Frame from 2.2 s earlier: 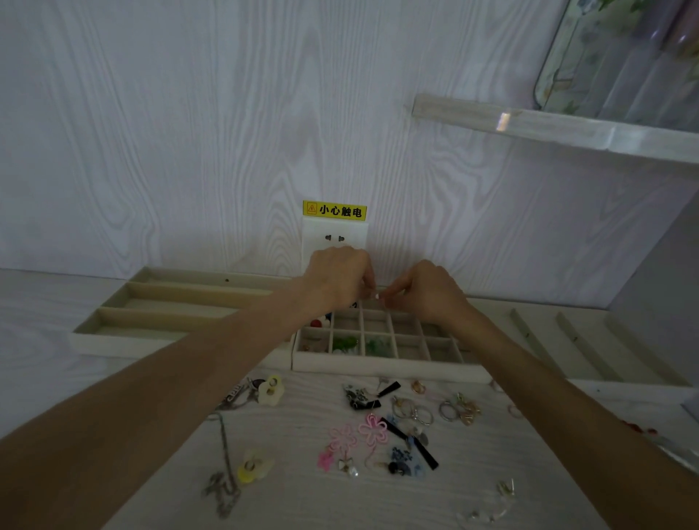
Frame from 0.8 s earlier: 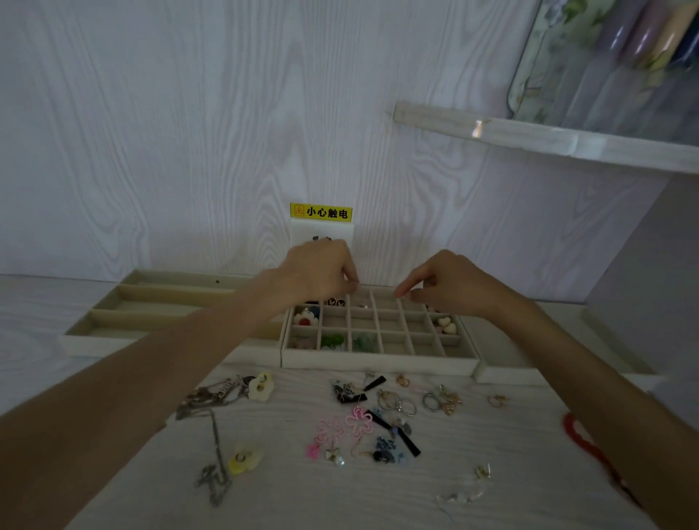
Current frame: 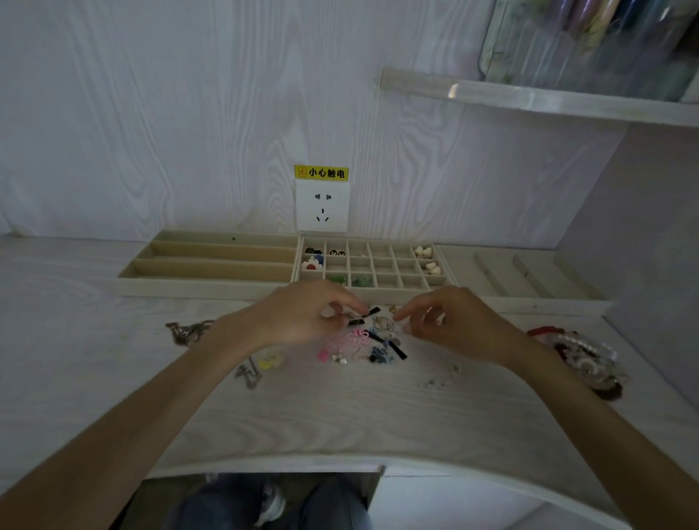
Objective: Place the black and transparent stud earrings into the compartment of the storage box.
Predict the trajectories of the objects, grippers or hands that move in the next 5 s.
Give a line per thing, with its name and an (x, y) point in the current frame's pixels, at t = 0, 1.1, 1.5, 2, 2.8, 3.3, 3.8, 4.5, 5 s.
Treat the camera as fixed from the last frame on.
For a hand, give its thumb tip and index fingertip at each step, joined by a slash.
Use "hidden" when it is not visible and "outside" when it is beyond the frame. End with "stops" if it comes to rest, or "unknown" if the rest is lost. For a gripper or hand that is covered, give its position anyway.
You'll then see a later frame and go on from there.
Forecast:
small clear stud earring: (340, 358) (351, 254) (358, 222) (362, 244) (360, 222) (361, 222) (359, 247) (356, 252) (355, 254)
left hand: (348, 321)/(372, 315) (354, 256)/(359, 250) (359, 227)/(360, 221) (357, 240)/(362, 236) (358, 240)/(363, 236) (359, 228)/(361, 224) (360, 243)/(365, 238) (359, 241)/(363, 236) (355, 223)/(364, 219)
right hand: (403, 328)/(389, 320) (355, 251)/(353, 254) (359, 228)/(360, 223) (360, 246)/(355, 241) (362, 221)/(362, 218) (364, 227)/(364, 223) (359, 250)/(358, 244) (380, 231)/(375, 230) (382, 221)/(377, 222)

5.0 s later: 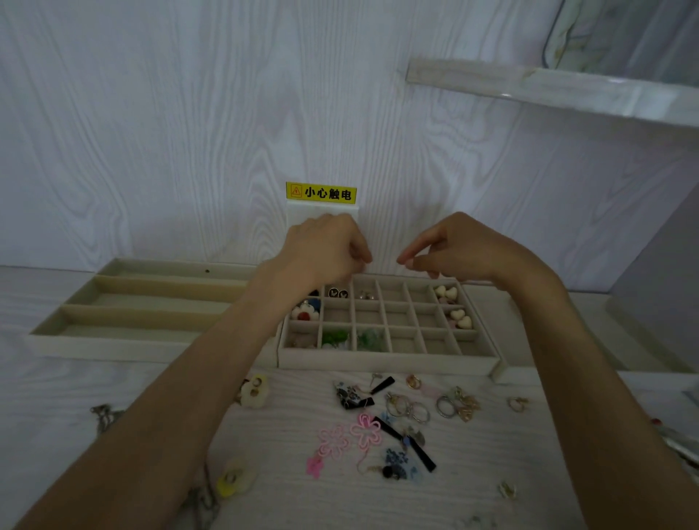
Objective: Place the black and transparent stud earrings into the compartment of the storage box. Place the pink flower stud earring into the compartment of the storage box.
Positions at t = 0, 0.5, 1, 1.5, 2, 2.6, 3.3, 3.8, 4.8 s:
pink flower earring: (365, 432) (365, 432) (365, 432) (365, 432) (393, 340) (429, 329) (468, 306) (473, 328) (470, 347)
left hand: (363, 258)/(375, 253) (391, 297)/(393, 294) (354, 393)/(380, 382) (336, 416)/(361, 405) (385, 344)/(404, 352) (439, 344)/(440, 328) (474, 311)/(471, 303) (468, 326)/(467, 316) (461, 326)/(451, 312)
right hand: (399, 259)/(393, 259) (432, 348)/(428, 342) (407, 416)/(405, 405) (361, 422)/(355, 409) (398, 338)/(375, 323) (439, 321)/(423, 295) (471, 302)/(454, 283) (476, 317)/(473, 311) (481, 326)/(476, 315)

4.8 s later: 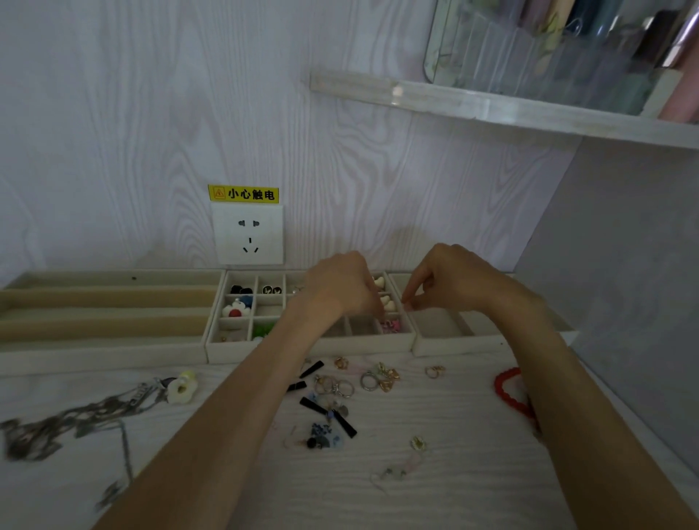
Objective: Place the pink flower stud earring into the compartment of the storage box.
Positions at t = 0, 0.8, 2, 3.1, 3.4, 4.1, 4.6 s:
pink flower earring with bright pink stud: hidden (254, 426) (288, 325) (409, 274) (404, 286) (391, 297) (396, 317)
left hand: (384, 309)/(377, 298) (243, 417)/(261, 405) (285, 327)/(292, 332) (407, 283)/(403, 287) (393, 277)/(393, 277) (393, 293)/(392, 283) (393, 322)/(397, 315)
right hand: (399, 307)/(396, 298) (250, 430)/(244, 411) (312, 351)/(296, 299) (408, 282)/(407, 279) (403, 299)/(400, 298) (391, 286)/(392, 280) (402, 305)/(402, 305)

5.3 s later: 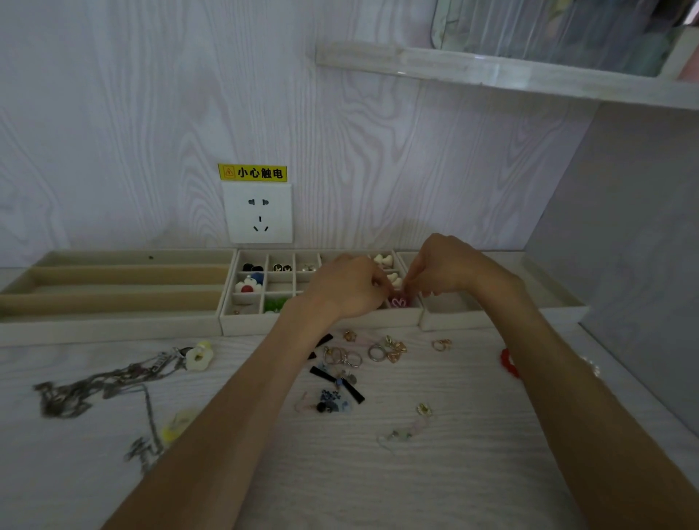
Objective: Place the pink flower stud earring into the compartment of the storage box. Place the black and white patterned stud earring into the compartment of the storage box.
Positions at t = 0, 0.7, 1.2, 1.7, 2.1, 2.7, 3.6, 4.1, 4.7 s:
black and white patterned tassel earring: (319, 346) (319, 346) (319, 346) (319, 346) (291, 357) (299, 359) (295, 298) (305, 317) (304, 217)
left hand: (384, 284)/(397, 291) (383, 276)/(396, 287) (319, 261)/(325, 261) (273, 320)/(283, 314) (279, 334)/(281, 341) (295, 364)/(301, 347) (290, 284)/(297, 280) (309, 305)/(314, 301) (290, 201)/(297, 191)
right hand: (402, 294)/(405, 289) (404, 283)/(403, 278) (388, 271)/(389, 271) (295, 340)/(294, 332) (276, 354)/(275, 347) (295, 364)/(289, 347) (303, 323)/(297, 319) (315, 318)/(311, 301) (305, 218)/(297, 224)

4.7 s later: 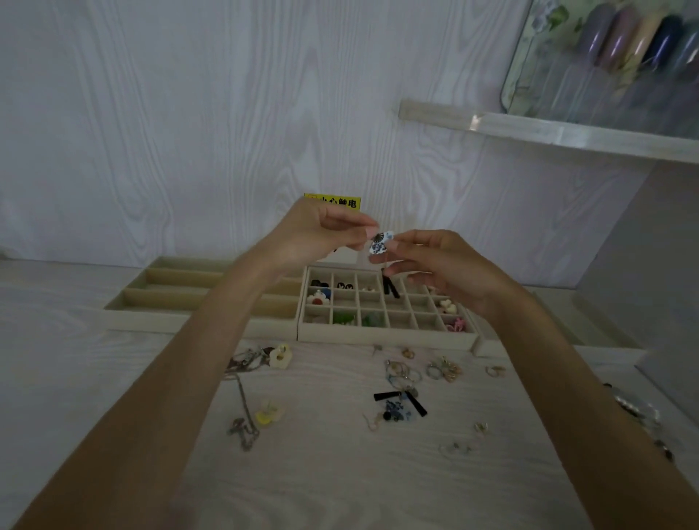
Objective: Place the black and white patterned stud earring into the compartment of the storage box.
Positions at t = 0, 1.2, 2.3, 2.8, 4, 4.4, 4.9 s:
black and white patterned tassel earring: (380, 244) (400, 301) (410, 304) (415, 301) (402, 322) stops
left hand: (374, 230)/(378, 222) (402, 300)/(403, 294) (411, 304)/(411, 297) (411, 297)/(412, 294) (402, 313)/(398, 307) (403, 308)/(398, 302) (401, 331)/(404, 329)
right hand: (385, 245)/(374, 249) (403, 317)/(414, 310) (416, 300)/(414, 293) (415, 322)/(406, 309) (405, 321)/(406, 315) (410, 312)/(409, 305) (404, 383)/(396, 374)

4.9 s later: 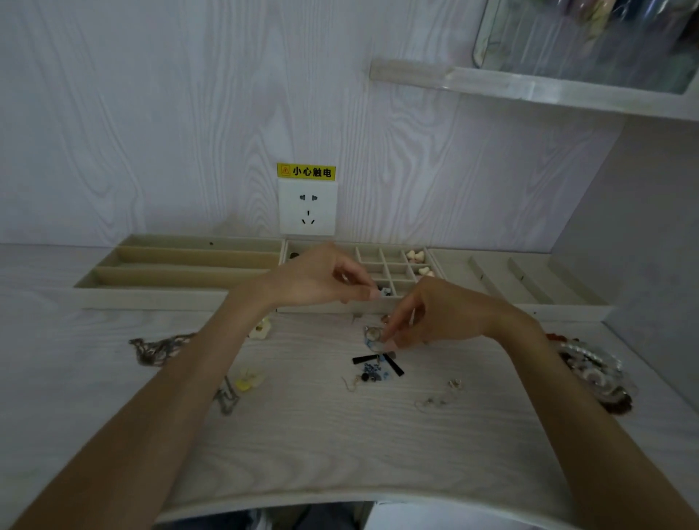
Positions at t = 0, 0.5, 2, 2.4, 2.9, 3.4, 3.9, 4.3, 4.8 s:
black and white patterned tassel earring: (375, 369) (375, 369) (365, 301) (382, 274) (366, 245) (376, 254) (373, 263) (376, 258) (375, 268)
left hand: (379, 296)/(382, 295) (377, 352)/(379, 344) (365, 315)/(359, 301) (374, 229)/(378, 261) (373, 231)/(377, 234) (386, 242)/(388, 242) (383, 251)/(387, 250) (387, 245)/(390, 244) (390, 257)/(391, 257)
right hand: (383, 345)/(375, 338) (386, 344)/(382, 339) (370, 291)/(366, 291) (382, 254)/(384, 257) (394, 253)/(388, 232) (389, 265)/(385, 250) (389, 266)/(385, 260) (397, 265)/(397, 256) (407, 247)/(393, 258)

